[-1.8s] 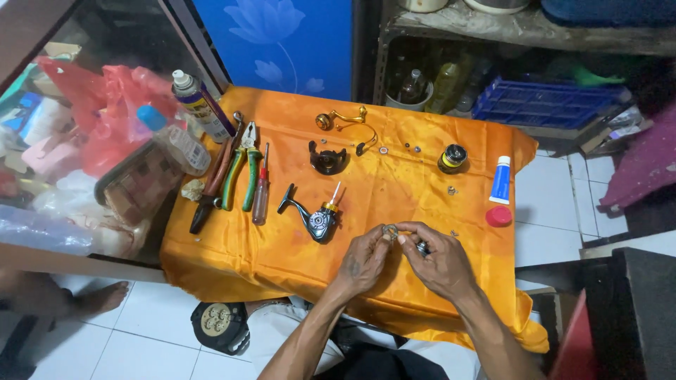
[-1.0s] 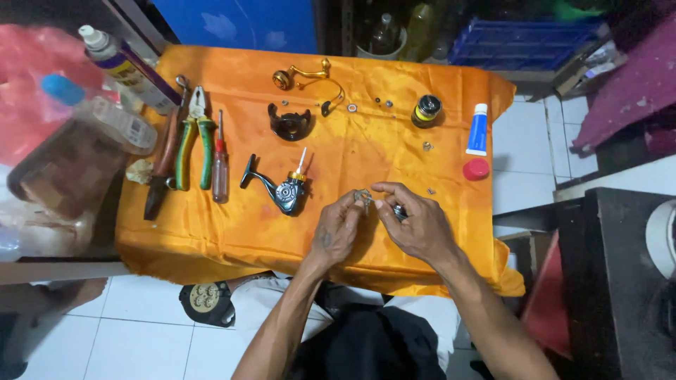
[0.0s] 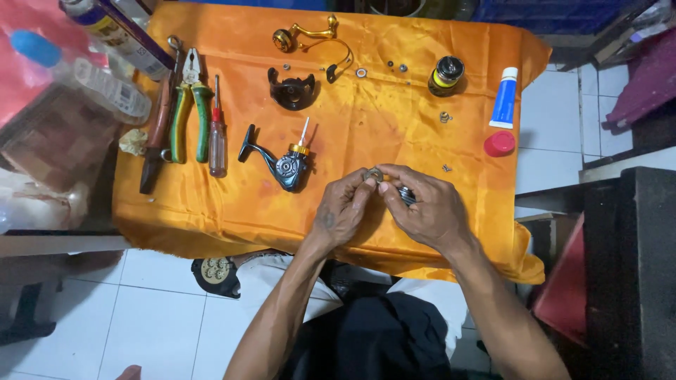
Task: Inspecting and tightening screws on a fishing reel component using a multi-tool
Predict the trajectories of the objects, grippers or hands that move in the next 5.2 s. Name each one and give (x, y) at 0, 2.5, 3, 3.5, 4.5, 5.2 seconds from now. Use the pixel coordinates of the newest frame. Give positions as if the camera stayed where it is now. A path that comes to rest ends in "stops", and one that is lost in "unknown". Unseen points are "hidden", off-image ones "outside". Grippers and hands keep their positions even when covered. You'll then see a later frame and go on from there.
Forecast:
blue and silver folding multi-tool: (409, 195) (423, 210) (423, 210) (414, 209) (413, 197) (412, 195)

